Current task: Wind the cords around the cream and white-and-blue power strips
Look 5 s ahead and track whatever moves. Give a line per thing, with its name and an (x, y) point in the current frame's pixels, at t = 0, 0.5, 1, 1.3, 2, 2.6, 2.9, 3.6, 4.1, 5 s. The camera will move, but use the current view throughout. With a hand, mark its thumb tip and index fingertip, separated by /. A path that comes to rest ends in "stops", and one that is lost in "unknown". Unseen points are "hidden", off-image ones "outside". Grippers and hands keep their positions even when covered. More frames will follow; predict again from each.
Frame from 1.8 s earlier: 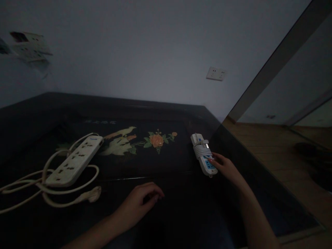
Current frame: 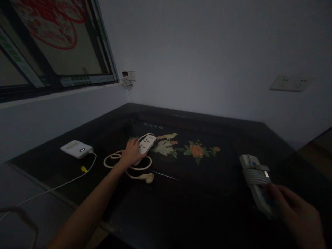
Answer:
cream power strip with cord: (143, 147) (169, 151) (195, 162) (187, 159) (176, 160) (191, 181) (194, 182) (217, 167) (222, 169) (214, 167)
left hand: (145, 153)/(140, 145) (168, 155)/(167, 149) (197, 164)/(197, 164) (186, 160)/(189, 164) (176, 164)/(179, 158) (182, 195)/(187, 170) (192, 199)/(189, 170) (205, 175)/(208, 166) (192, 203)/(197, 206) (173, 163)/(176, 163)
right hand: (269, 189)/(266, 189) (218, 193)/(211, 192) (192, 219)/(183, 192) (197, 214)/(183, 191) (203, 195)/(194, 185) (223, 204)/(223, 197) (199, 199)/(195, 182) (223, 176)/(220, 162) (231, 170)/(226, 165) (216, 178)/(221, 165)

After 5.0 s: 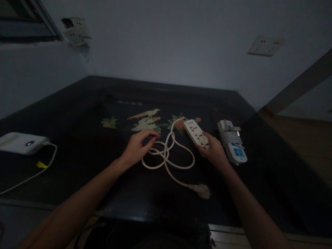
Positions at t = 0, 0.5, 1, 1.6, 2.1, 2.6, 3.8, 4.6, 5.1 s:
left hand: (156, 138)/(159, 137) (161, 149)/(164, 148) (158, 169)/(165, 156) (154, 165)/(163, 157) (159, 160)/(163, 156) (164, 154)/(164, 151) (173, 165)/(174, 164) (171, 167)/(175, 168) (174, 175)/(173, 171)
right hand: (198, 145)/(203, 132) (206, 142)/(206, 134) (207, 194)/(203, 185) (200, 192)/(199, 185) (198, 193)/(197, 187) (186, 192)/(186, 187) (178, 172)/(181, 168) (180, 176)/(180, 169) (187, 185)/(176, 175)

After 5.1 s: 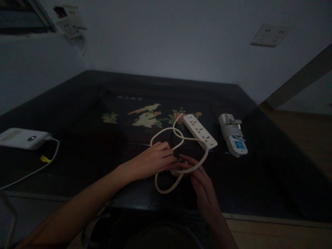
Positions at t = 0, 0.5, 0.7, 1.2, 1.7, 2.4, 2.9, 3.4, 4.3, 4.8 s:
cream power strip with cord: (200, 131) (200, 132) (200, 132) (200, 132) (198, 132) (200, 133) (208, 135) (209, 135) (201, 134) (202, 134)
left hand: (176, 167)/(175, 163) (178, 167)/(181, 162) (178, 167)/(182, 162) (172, 153)/(176, 151) (134, 112)/(133, 115) (135, 108)/(133, 102) (209, 85)/(205, 82) (229, 135)/(231, 135) (190, 142)/(192, 142) (192, 146)/(189, 148)
right hand: (189, 176)/(178, 166) (190, 170)/(188, 169) (193, 171)/(193, 171) (193, 173)/(194, 174) (183, 175)/(187, 176) (193, 183)/(185, 182) (217, 184)/(208, 185) (195, 165)/(200, 170) (196, 160)/(199, 158) (197, 160)/(198, 159)

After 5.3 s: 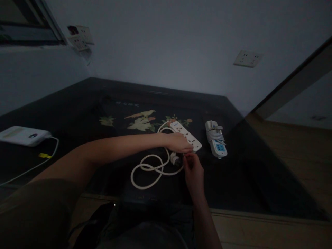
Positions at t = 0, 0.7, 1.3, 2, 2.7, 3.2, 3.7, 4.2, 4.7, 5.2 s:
cream power strip with cord: (186, 136) (186, 137) (186, 136) (184, 136) (183, 137) (182, 138) (174, 132) (176, 140) (176, 139) (178, 138)
left hand: (190, 151)/(187, 151) (173, 163)/(178, 156) (169, 182)/(177, 176) (134, 197)/(150, 176) (68, 92)/(91, 97) (125, 85)/(133, 78) (225, 163)/(247, 141) (137, 157)/(143, 147) (132, 173)/(129, 184) (132, 173)/(132, 181)
right hand: (184, 158)/(184, 157) (184, 160)/(184, 153) (186, 157)/(184, 151) (187, 158)/(185, 152) (183, 162)/(180, 157) (183, 162)/(179, 158) (215, 155)/(198, 163) (203, 153)/(195, 148) (168, 170)/(160, 167) (161, 173)/(153, 167)

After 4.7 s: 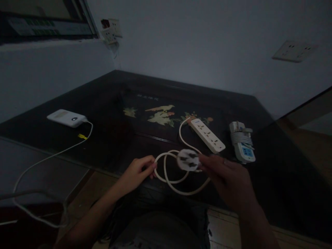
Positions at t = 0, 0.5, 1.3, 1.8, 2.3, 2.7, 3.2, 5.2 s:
left hand: (159, 163)/(155, 173) (160, 163)/(160, 171) (156, 160)/(162, 168) (157, 152)/(160, 152) (152, 148)/(153, 147) (135, 130)/(137, 130) (88, 85)/(97, 85) (203, 108)/(209, 102)
right hand: (202, 166)/(192, 161) (185, 167)/(177, 160) (170, 161)/(167, 161) (184, 165)/(177, 158) (184, 164)/(181, 166) (187, 167)/(183, 168) (180, 180)/(177, 181) (148, 167)/(146, 163)

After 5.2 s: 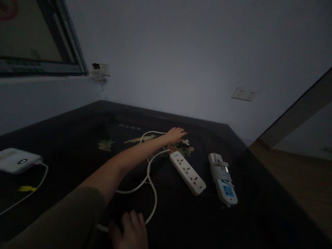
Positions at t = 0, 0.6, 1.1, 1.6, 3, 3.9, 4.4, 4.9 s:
cream power strip with cord: (188, 173) (186, 177) (184, 171) (183, 189) (161, 211) outside (166, 240) (166, 228)
left hand: (182, 140)/(187, 134) (122, 200)/(121, 196) (117, 162)/(115, 161) (119, 154)/(120, 150) (164, 201)/(172, 184) outside/(179, 235) outside/(181, 219) (165, 231)/(178, 204)
right hand: (112, 228)/(110, 221) (141, 219)/(136, 206) (190, 184)/(189, 169) (185, 213)/(182, 191) (183, 171)/(184, 160) (149, 191)/(142, 187) (168, 177)/(163, 172) (163, 172)/(160, 164)

